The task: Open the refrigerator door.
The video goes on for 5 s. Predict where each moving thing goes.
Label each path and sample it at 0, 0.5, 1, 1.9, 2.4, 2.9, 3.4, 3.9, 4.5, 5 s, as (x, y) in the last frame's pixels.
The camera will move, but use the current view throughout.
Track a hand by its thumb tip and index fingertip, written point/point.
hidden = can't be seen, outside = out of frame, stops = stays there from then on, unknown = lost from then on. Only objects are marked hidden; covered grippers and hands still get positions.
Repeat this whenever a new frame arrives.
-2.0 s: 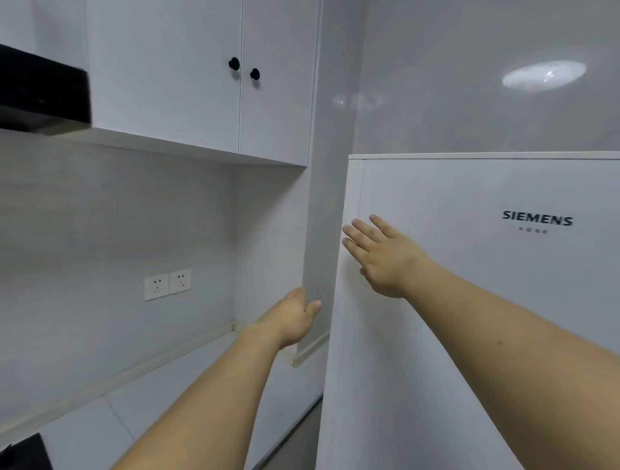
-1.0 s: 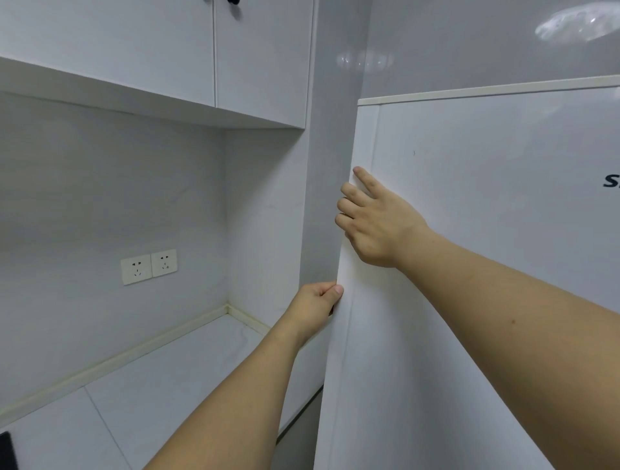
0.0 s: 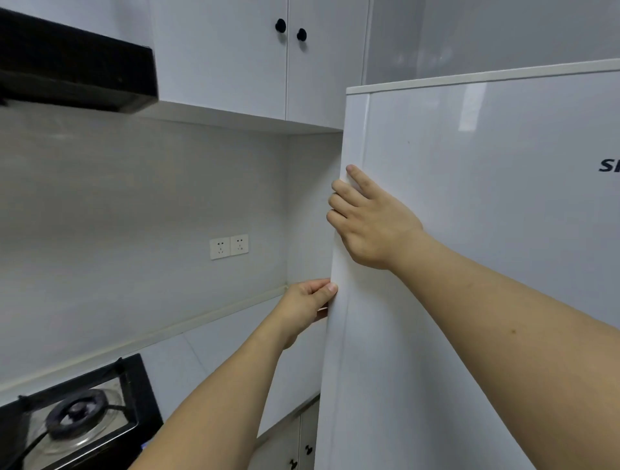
white upper refrigerator door: (484, 281) (479, 315) (509, 358) outside outside outside outside outside stops
left hand: (334, 286)/(341, 286) (286, 365)/(300, 357) (261, 468)/(278, 440) unknown
right hand: (344, 218)/(352, 213) (295, 269)/(306, 250) (266, 355)/(276, 312) unknown

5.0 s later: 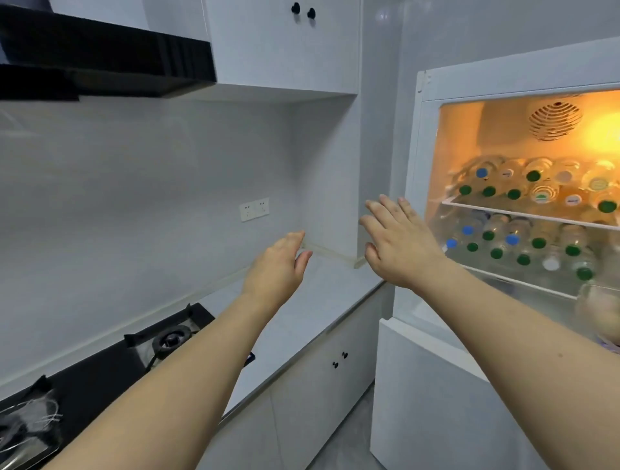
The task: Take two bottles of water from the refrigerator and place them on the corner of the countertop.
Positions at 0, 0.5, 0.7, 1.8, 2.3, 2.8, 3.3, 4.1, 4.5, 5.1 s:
blue-capped water bottle with blue label: (483, 171) (483, 171) (483, 171) (483, 171) (493, 162) (491, 149) (485, 150) (479, 159) (468, 163) (394, 183)
white-capped water bottle with red lettering: (510, 171) (510, 171) (510, 171) (510, 171) (511, 166) (517, 154) (518, 152) (513, 157) (506, 162) (427, 181)
left hand: (305, 250)/(299, 232) (366, 216)/(365, 200) (388, 201)/(391, 187) (484, 167)/(485, 169) (486, 167)/(484, 167) (497, 135)/(489, 131) (492, 118)/(478, 124) (485, 128)/(478, 134) (477, 127)/(468, 135) (396, 146)/(391, 157)
right hand: (373, 246)/(371, 226) (414, 216)/(414, 201) (425, 200)/(427, 187) (505, 176)/(512, 162) (509, 188)/(510, 170) (514, 148)/(525, 139) (529, 127)/(544, 125) (532, 120)/(528, 127) (523, 122)/(520, 128) (440, 144)/(439, 153)

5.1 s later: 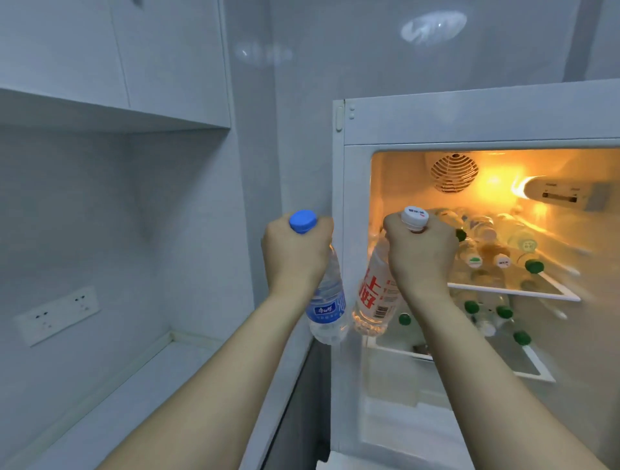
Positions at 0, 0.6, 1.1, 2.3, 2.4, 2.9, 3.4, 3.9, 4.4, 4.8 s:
blue-capped water bottle with blue label: (323, 289) (84, 413) outside hidden hidden hidden hidden hidden hidden hidden
white-capped water bottle with red lettering: (382, 283) (174, 376) (68, 464) hidden hidden hidden hidden hidden hidden hidden
left hand: (323, 225)/(311, 241) (83, 336)/(81, 355) outside unknown
right hand: (393, 221)/(400, 239) (172, 311)/(177, 315) (49, 397)/(43, 385) unknown

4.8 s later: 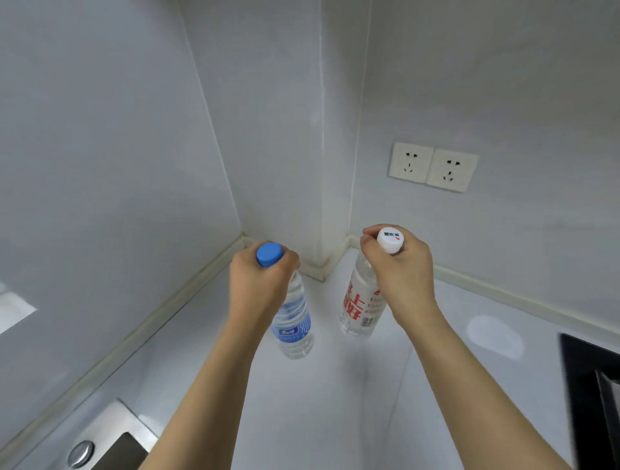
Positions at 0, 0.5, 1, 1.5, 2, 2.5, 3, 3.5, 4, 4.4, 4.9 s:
blue-capped water bottle with blue label: (289, 310) (228, 270) (214, 252) (209, 247) (221, 243) (225, 244) (217, 239) (217, 239) hidden hidden hidden
white-capped water bottle with red lettering: (366, 291) (270, 263) (243, 240) (237, 233) (232, 226) (236, 227) (234, 227) (234, 227) hidden hidden hidden
left hand: (294, 260)/(287, 268) (230, 243)/(225, 250) (218, 231)/(211, 236) (225, 258)/(211, 243) (231, 263)/(218, 254) (235, 264)/(222, 260) (248, 263)/(238, 248) (359, 252)/(356, 230) outside unknown
right hand: (366, 238)/(364, 236) (267, 234)/(270, 239) (236, 219)/(238, 221) (220, 211)/(235, 215) (213, 207)/(226, 209) (224, 208)/(239, 210) (284, 250)/(289, 234) (399, 276)/(405, 255) outside unknown

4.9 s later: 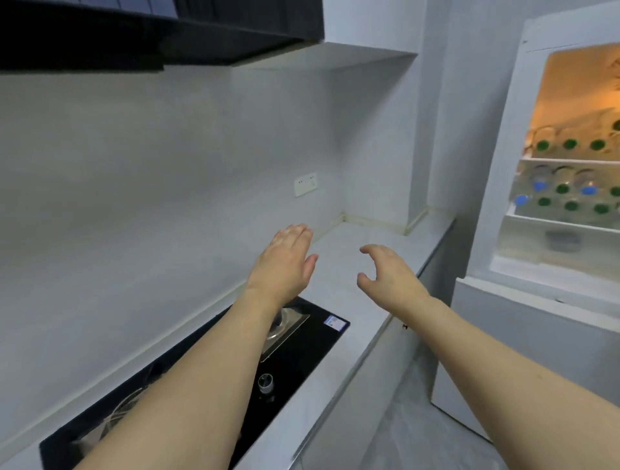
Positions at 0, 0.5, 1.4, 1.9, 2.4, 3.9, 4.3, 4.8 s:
green-capped water bottle with green and white label: (612, 122) (612, 122) (612, 122) (612, 122) outside (614, 113) (588, 128) (507, 154)
white-capped Aquafina bottle with blue label: hidden outside outside outside outside outside outside (562, 144)
left hand: (314, 252)/(308, 224) (425, 195)/(422, 177) (595, 135)/(601, 118) (613, 125)/outside (619, 129)/outside (619, 72)/(611, 70) (594, 86)/(591, 83) (517, 115)/(517, 112)
right hand: (360, 272)/(362, 246) (472, 212)/(475, 194) outside outside outside outside outside (586, 103)/(585, 113)

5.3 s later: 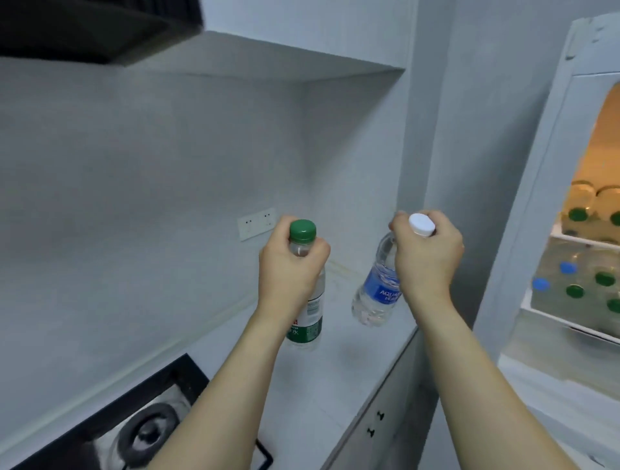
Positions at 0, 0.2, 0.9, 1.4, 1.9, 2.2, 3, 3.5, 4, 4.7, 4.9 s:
green-capped water bottle with green and white label: (306, 294) (216, 333) outside hidden hidden hidden hidden hidden hidden hidden hidden
white-capped Aquafina bottle with blue label: (385, 279) (304, 309) (113, 438) outside hidden hidden hidden hidden hidden hidden hidden
left hand: (319, 242)/(311, 241) (227, 277)/(216, 278) outside unknown
right hand: (400, 216)/(405, 232) (313, 244)/(316, 256) (99, 348)/(113, 363) outside unknown

